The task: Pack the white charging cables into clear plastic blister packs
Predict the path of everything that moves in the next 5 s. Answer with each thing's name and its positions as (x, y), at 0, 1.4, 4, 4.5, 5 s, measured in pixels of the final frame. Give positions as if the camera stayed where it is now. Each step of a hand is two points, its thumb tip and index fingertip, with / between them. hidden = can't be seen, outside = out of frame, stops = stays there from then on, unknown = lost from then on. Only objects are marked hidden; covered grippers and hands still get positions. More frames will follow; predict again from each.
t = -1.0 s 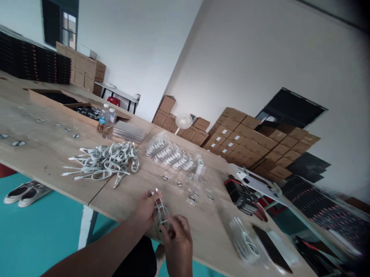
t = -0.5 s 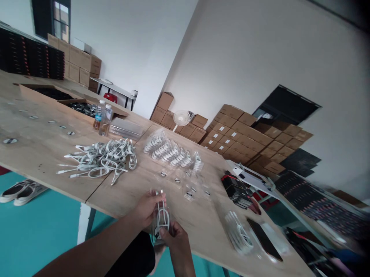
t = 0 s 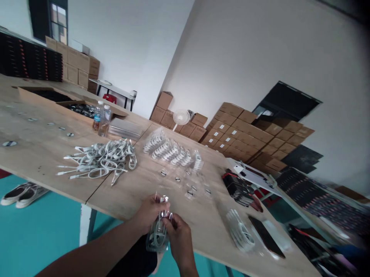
white charging cable: (158, 229) (168, 221) (241, 219) (250, 224) (262, 230)
clear plastic blister pack: (158, 229) (167, 221) (240, 220) (249, 225) (261, 231)
left hand: (171, 202)/(165, 204) (165, 203)/(166, 191) (154, 201)/(161, 199) (139, 183)/(146, 178) (133, 164)/(136, 165)
right hand: (163, 216)/(161, 217) (167, 227)/(179, 214) (242, 228)/(250, 224) unknown

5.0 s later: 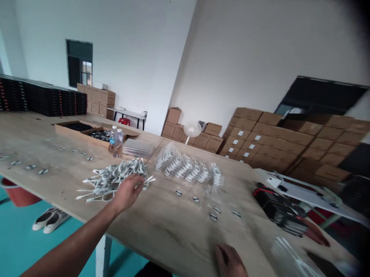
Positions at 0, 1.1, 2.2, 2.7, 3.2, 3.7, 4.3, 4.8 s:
white charging cable: (142, 182) (195, 249) (201, 264) (194, 252) (201, 251) (219, 255) (206, 251) (207, 257)
clear plastic blister pack: (179, 192) (179, 192) (179, 192) (179, 192) (179, 192) (179, 194) (189, 263) (178, 253)
left hand: (143, 186)/(146, 186) (189, 250)/(189, 255) (187, 250)/(179, 271) (188, 243)/(182, 261) (192, 251)/(190, 272) (175, 203)/(181, 202) (192, 265)/(195, 246) (178, 231)/(172, 210)

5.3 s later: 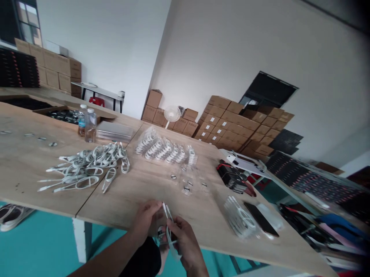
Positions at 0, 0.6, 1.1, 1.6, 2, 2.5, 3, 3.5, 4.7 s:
white charging cable: (171, 229) (163, 222) (161, 225) (158, 225) (157, 218) (161, 217) (158, 225) (158, 216) (160, 211)
clear plastic blister pack: (160, 227) (156, 228) (154, 227) (154, 227) (153, 225) (157, 221) (155, 229) (155, 219) (157, 215)
left hand: (163, 203)/(163, 207) (161, 203)/(159, 208) (161, 208)/(158, 200) unknown
right hand: (168, 216)/(166, 223) (164, 214)/(161, 219) (161, 212)/(159, 221) (157, 208)/(155, 220) (160, 212)/(157, 213) (166, 210)/(162, 213) (166, 211)/(163, 217) (165, 220)/(164, 218) (165, 221)/(172, 208)

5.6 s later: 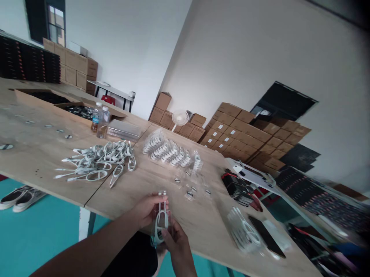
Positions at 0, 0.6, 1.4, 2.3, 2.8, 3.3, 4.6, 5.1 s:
white charging cable: (161, 221) (163, 224) (163, 228) (155, 241) (150, 243) (165, 214) (156, 216) (155, 214)
clear plastic blister pack: (160, 223) (162, 226) (162, 230) (154, 243) (150, 244) (165, 215) (156, 218) (156, 215)
left hand: (168, 197)/(167, 199) (170, 201)/(169, 199) (171, 206)/(170, 203) (167, 230)/(172, 224) unknown
right hand: (164, 225)/(163, 214) (165, 229)/(169, 220) (159, 237)/(165, 222) (171, 224)/(168, 209) (175, 227)/(172, 232) (178, 218)/(177, 233) (173, 214)/(177, 204) (167, 225)/(169, 211)

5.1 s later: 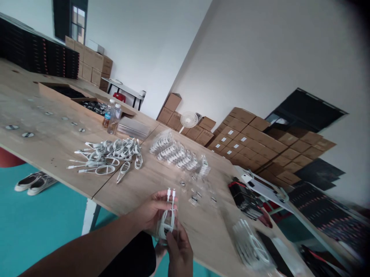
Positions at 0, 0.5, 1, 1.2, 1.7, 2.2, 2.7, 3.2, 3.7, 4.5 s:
white charging cable: (168, 219) (173, 219) (230, 254) (239, 257) (237, 251) stops
clear plastic blister pack: (168, 221) (172, 222) (230, 255) (239, 258) (237, 251) stops
white charging cable: (139, 161) (139, 161) (139, 161) (139, 161) (139, 161) (140, 159) (175, 209) (187, 235) (188, 231) (189, 235)
left hand: (174, 207)/(175, 196) (176, 205)/(175, 195) (156, 206)/(162, 196) (157, 207)/(163, 201) (157, 209)/(165, 204) (143, 168)/(144, 168) (158, 225)/(170, 222) (168, 248)/(182, 240) (175, 233)/(172, 246) (173, 221)/(163, 235)
right hand: (171, 230)/(174, 215) (161, 230)/(181, 217) (225, 262)/(236, 258) (231, 263)/(241, 257) (197, 225)/(198, 221) (182, 217)/(180, 218) (176, 209)/(167, 210) (185, 220)/(179, 213) (187, 222)/(179, 221) (182, 224)/(179, 238)

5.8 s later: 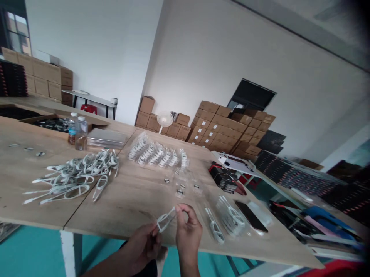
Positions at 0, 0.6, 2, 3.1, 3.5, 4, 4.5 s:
white charging cable: (165, 221) (175, 203) (158, 233) (148, 230) (150, 230) (149, 230) (145, 227)
clear plastic blister pack: (166, 181) (166, 181) (147, 233) (140, 235) (142, 236) (140, 234) (139, 235)
left hand: (157, 219)/(153, 234) (151, 209)/(152, 208) (154, 206)/(152, 211) (147, 204)/(145, 209) (147, 204)/(143, 209) (146, 203)/(142, 207) (145, 202)/(140, 207)
right hand: (177, 206)/(178, 206) (173, 193)/(170, 195) (156, 217)/(155, 228) (143, 217)/(144, 227) (143, 215)/(143, 224) (141, 214)/(143, 225) (146, 218)/(143, 218)

